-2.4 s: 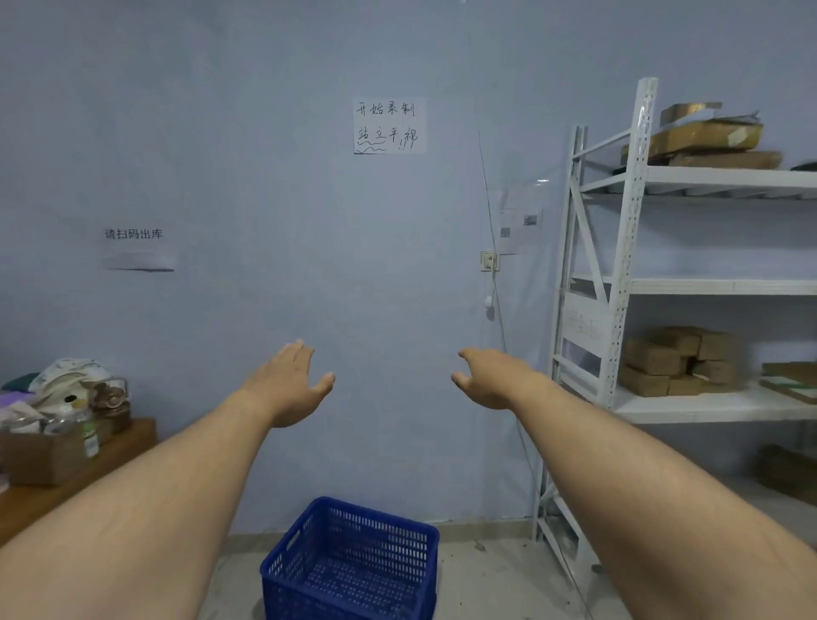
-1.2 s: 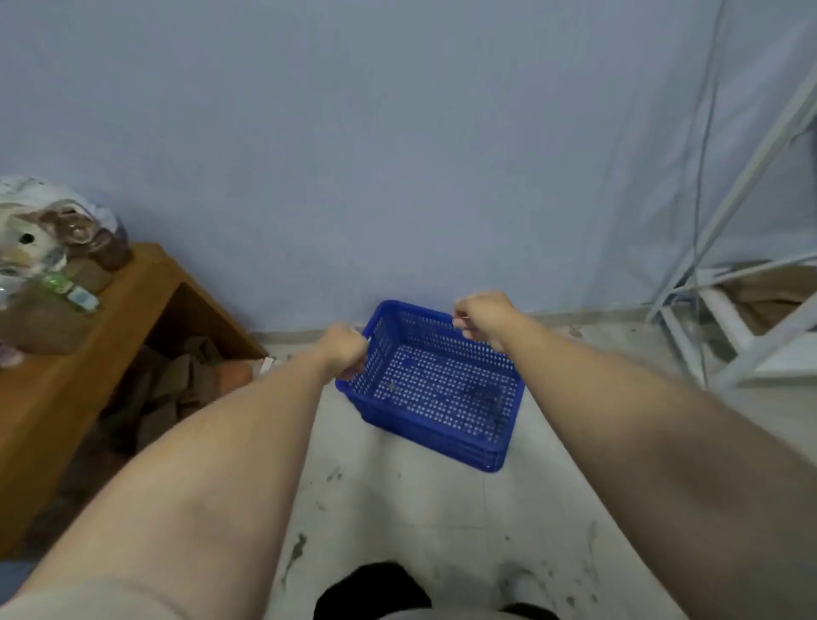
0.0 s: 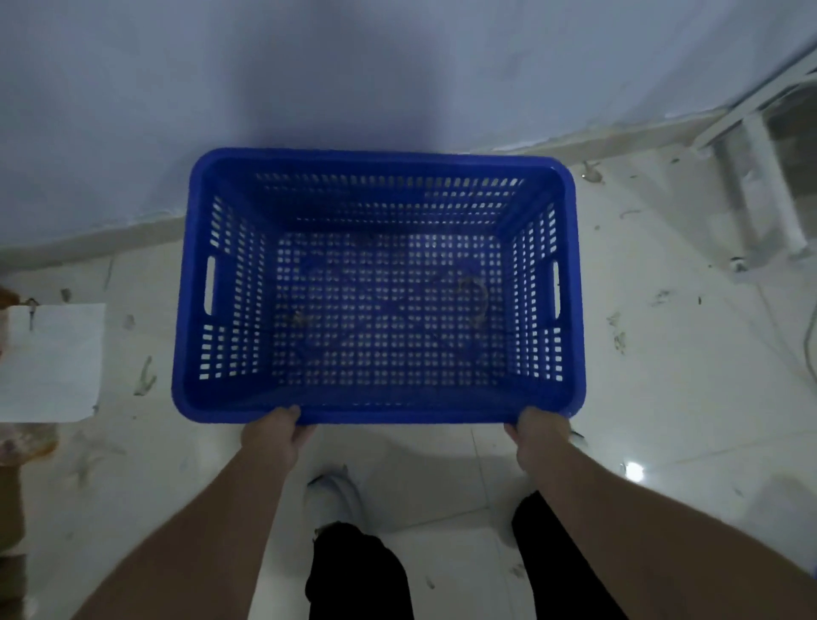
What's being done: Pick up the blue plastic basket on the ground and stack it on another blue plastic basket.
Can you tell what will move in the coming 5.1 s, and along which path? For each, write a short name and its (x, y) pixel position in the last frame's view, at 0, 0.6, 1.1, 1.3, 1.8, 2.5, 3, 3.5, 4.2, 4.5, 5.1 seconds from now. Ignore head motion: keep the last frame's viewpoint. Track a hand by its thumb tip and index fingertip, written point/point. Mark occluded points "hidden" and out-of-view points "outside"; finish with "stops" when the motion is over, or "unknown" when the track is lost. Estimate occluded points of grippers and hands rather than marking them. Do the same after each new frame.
blue plastic basket: (383, 291) (396, 248) (337, 465) stops
left hand: (303, 414)/(295, 408) (328, 347)/(321, 350) unknown
right hand: (520, 416)/(520, 402) (523, 336)/(520, 342) unknown

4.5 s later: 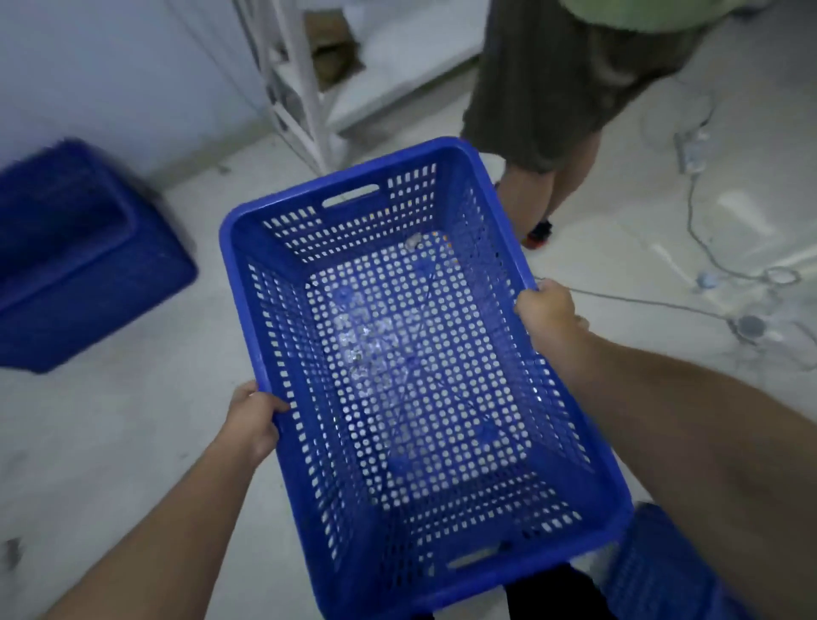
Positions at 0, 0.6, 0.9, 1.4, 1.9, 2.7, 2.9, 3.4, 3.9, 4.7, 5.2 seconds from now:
blue plastic basket: (415, 377) (67, 261) outside outside outside outside outside outside outside outside outside
left hand: (286, 411)/(287, 382) outside outside outside outside outside outside outside outside outside outside
right hand: (530, 304)/(524, 304) outside outside outside outside outside outside/(3, 111) (8, 144)/(45, 128) outside/(19, 142) outside outside

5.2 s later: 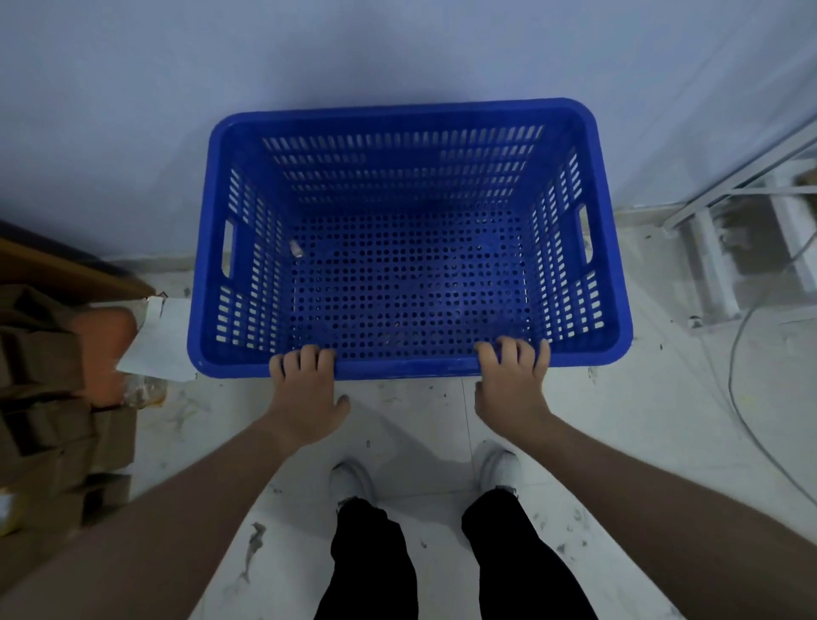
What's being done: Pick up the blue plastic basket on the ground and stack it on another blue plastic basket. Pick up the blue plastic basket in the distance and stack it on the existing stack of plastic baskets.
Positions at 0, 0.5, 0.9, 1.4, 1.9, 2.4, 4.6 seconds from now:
blue plastic basket: (408, 249) (409, 248) (576, 380) stops
left hand: (341, 407)/(320, 375) (350, 394)/(331, 344) (703, 283)/(622, 309) unknown
right hand: (494, 404)/(486, 363) (487, 384)/(484, 333) outside unknown

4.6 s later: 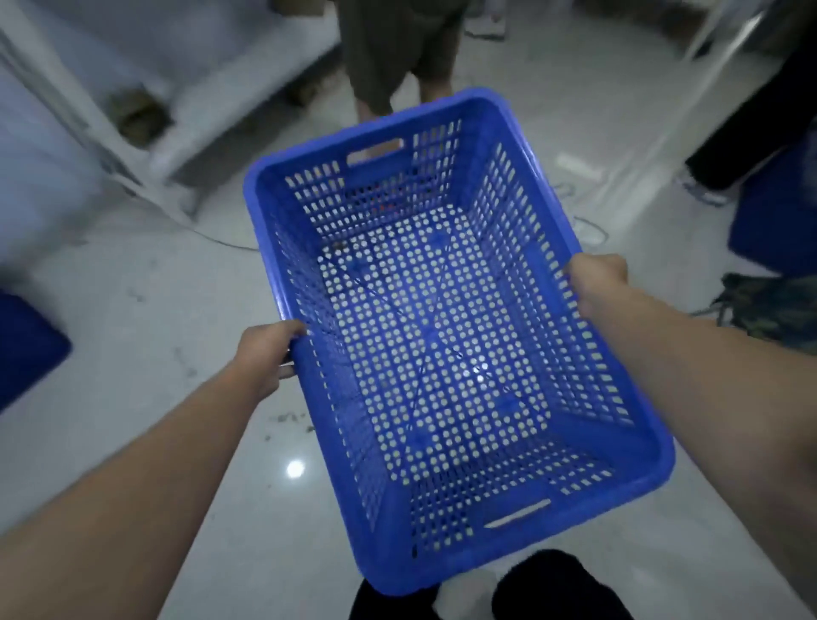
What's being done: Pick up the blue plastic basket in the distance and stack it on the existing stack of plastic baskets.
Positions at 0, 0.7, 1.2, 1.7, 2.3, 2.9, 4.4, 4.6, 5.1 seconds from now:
blue plastic basket: (440, 335) (19, 222) outside outside outside outside outside outside outside
left hand: (307, 328)/(302, 331) outside outside outside outside outside outside outside outside
right hand: (567, 269)/(570, 269) (41, 47)/(38, 37) outside outside outside outside outside outside outside

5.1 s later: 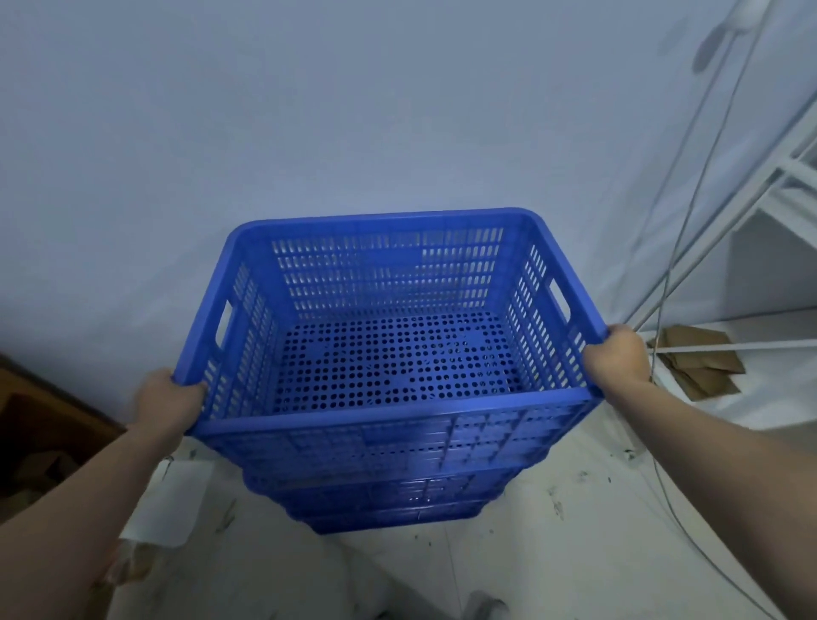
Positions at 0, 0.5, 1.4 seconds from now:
left hand: (205, 388)/(194, 389) (258, 379)/(251, 372) (388, 377)/(363, 407)
right hand: (591, 350)/(594, 341) (547, 351)/(552, 342) (433, 367)/(449, 392)

